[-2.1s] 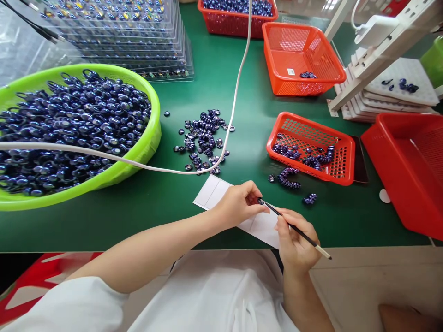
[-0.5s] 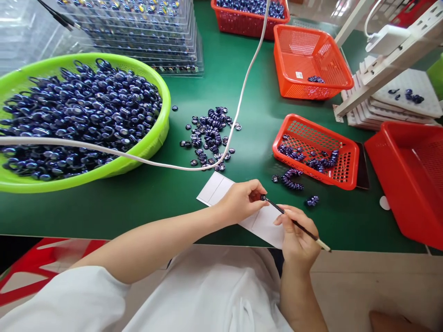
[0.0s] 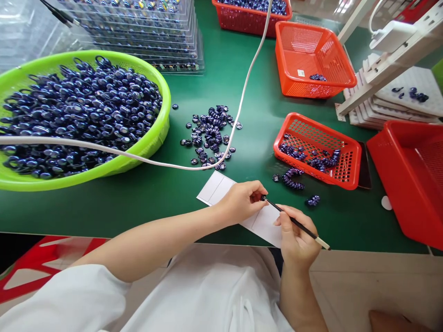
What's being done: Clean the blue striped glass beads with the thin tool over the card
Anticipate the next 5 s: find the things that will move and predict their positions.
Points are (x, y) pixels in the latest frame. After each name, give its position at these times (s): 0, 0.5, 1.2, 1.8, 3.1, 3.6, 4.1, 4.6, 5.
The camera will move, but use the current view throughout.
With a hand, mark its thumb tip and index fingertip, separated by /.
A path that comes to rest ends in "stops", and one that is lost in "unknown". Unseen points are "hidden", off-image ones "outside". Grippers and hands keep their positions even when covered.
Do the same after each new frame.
black tweezers with pale end: (298, 224) (300, 223) (310, 225) (311, 222) (302, 213) (307, 215) (321, 227) (303, 216) (303, 217)
blue striped glass bead: (264, 197) (261, 195) hidden hidden (269, 186) stops
left hand: (267, 203)/(265, 198) (261, 196)/(262, 192) (277, 181)/(281, 180) (266, 187)/(275, 188) (249, 215)/(263, 209) (248, 215)/(263, 209) (265, 197)/(268, 198) (273, 199)/(275, 196) (277, 203)/(278, 199)
right hand: (282, 217)/(285, 211) (288, 215)/(289, 212) (299, 216)/(300, 215) (300, 214)/(301, 211) (287, 206)/(287, 207) (292, 208)/(293, 208) (309, 217)/(312, 219) (300, 214)/(301, 212) (298, 214)/(301, 213)

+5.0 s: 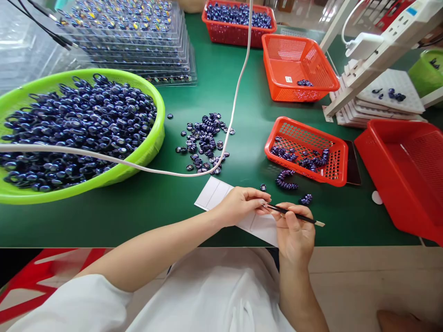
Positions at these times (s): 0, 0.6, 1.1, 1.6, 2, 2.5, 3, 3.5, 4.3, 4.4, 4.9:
black tweezers with pale end: (295, 215) (291, 218) (290, 219) (298, 225) (295, 228) (291, 226) (290, 226) (284, 228) (288, 224) stops
white paper card: (244, 215) (244, 215) (245, 216) (254, 208) stops
left hand: (270, 203)/(271, 199) (262, 217)/(268, 209) (260, 221)/(267, 217) (264, 208)/(259, 198) (262, 206)/(258, 198) (261, 206)/(257, 199) (261, 206)/(257, 199) (259, 204)/(256, 198) (257, 203)/(259, 198) stops
right hand: (289, 213)/(292, 211) (284, 215)/(287, 214) (281, 217)/(285, 216) (283, 215)/(287, 215) (278, 216)/(283, 217) (276, 216)/(281, 215) (275, 215)/(279, 214) (268, 218)/(271, 215) (272, 216)/(276, 211) stops

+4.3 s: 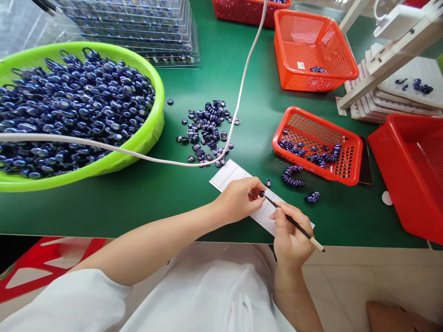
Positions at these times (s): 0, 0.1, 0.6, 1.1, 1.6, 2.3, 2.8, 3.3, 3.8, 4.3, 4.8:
black tweezers with pale end: (294, 223) (295, 223) (295, 223) (302, 217) (309, 215) (305, 209) (308, 209) (306, 209) (304, 208) (318, 216) (310, 218)
white paper card: (260, 203) (260, 203) (260, 203) (260, 203) (260, 203) (256, 214) (255, 212) stops
left hand: (262, 199)/(264, 194) (261, 199)/(264, 195) (262, 201)/(265, 196) (227, 164)/(233, 152) (267, 183)/(272, 185) (251, 216)/(265, 212) (252, 214)/(265, 210) (252, 215)/(266, 209) (252, 214)/(266, 209) (253, 207)/(264, 205) (267, 193)/(271, 189)
right hand: (277, 214)/(282, 209) (278, 213)/(282, 209) (278, 214)/(284, 209) (289, 208)/(290, 207) (294, 208)/(294, 207) (289, 202)/(291, 203) (292, 204)/(293, 204) (291, 203)/(292, 204) (290, 202)/(290, 204) (303, 207)/(304, 208) (302, 211)/(305, 213)

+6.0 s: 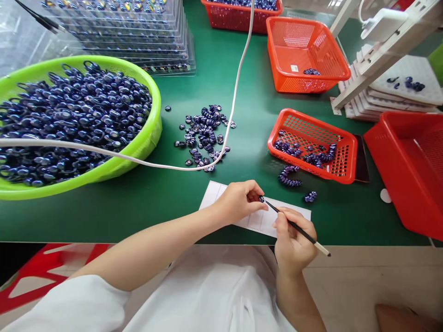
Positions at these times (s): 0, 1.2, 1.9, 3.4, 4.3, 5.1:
black tweezers with pale end: (296, 227) (286, 231) (291, 225) (354, 238) (318, 222) (312, 224)
left hand: (267, 209)/(261, 198) (263, 200)/(262, 196) (260, 200)/(264, 196) (311, 204)/(311, 201) (266, 193)/(270, 192) (258, 210)/(262, 201)
right hand: (280, 217)/(284, 215) (272, 221)/(273, 217) (276, 215)/(279, 210) (349, 225)/(351, 227) (310, 213)/(310, 211) (294, 214)/(295, 211)

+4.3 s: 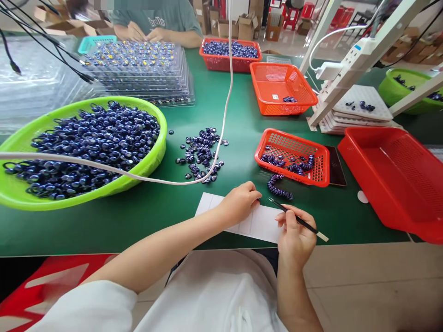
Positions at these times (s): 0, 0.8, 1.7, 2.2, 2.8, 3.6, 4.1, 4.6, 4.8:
black tweezers with pale end: (299, 219) (294, 221) (287, 214) (285, 214) (286, 215) (284, 213) (292, 215) (295, 220) (293, 218)
left hand: (256, 200)/(260, 199) (249, 214)/(252, 206) (240, 223)/(252, 222) (239, 222)/(252, 221) (240, 223)/(253, 218) (240, 223)/(253, 220) (240, 222)/(251, 220) (257, 212)/(253, 205) (259, 210)/(255, 205)
right hand: (292, 212)/(293, 211) (279, 214)/(280, 212) (273, 211)/(275, 212) (272, 210)/(274, 212) (273, 212)/(276, 212) (270, 209)/(273, 210) (278, 209)/(282, 210) (286, 212)/(291, 214) (284, 211)/(289, 213)

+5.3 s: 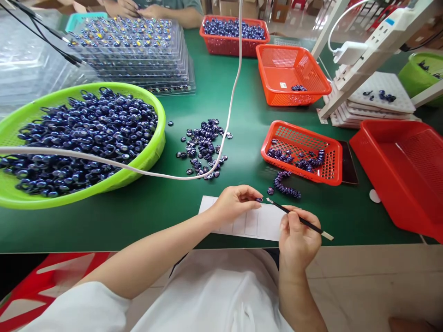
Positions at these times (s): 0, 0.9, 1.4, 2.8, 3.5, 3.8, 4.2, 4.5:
black tweezers with pale end: (300, 219) (292, 226) (291, 225) (297, 236) (287, 238) (291, 235) (300, 223) (299, 223)
left hand: (263, 207)/(260, 200) (265, 208)/(266, 204) (263, 212)/(268, 205) (266, 213)/(266, 205) stops
right hand: (292, 213)/(297, 214) (284, 225)/(287, 223) (285, 226)/(288, 222) (278, 225)/(285, 224) (272, 227)/(274, 226) (274, 226)/(277, 224) (285, 217)/(289, 214) (284, 217)/(287, 214)

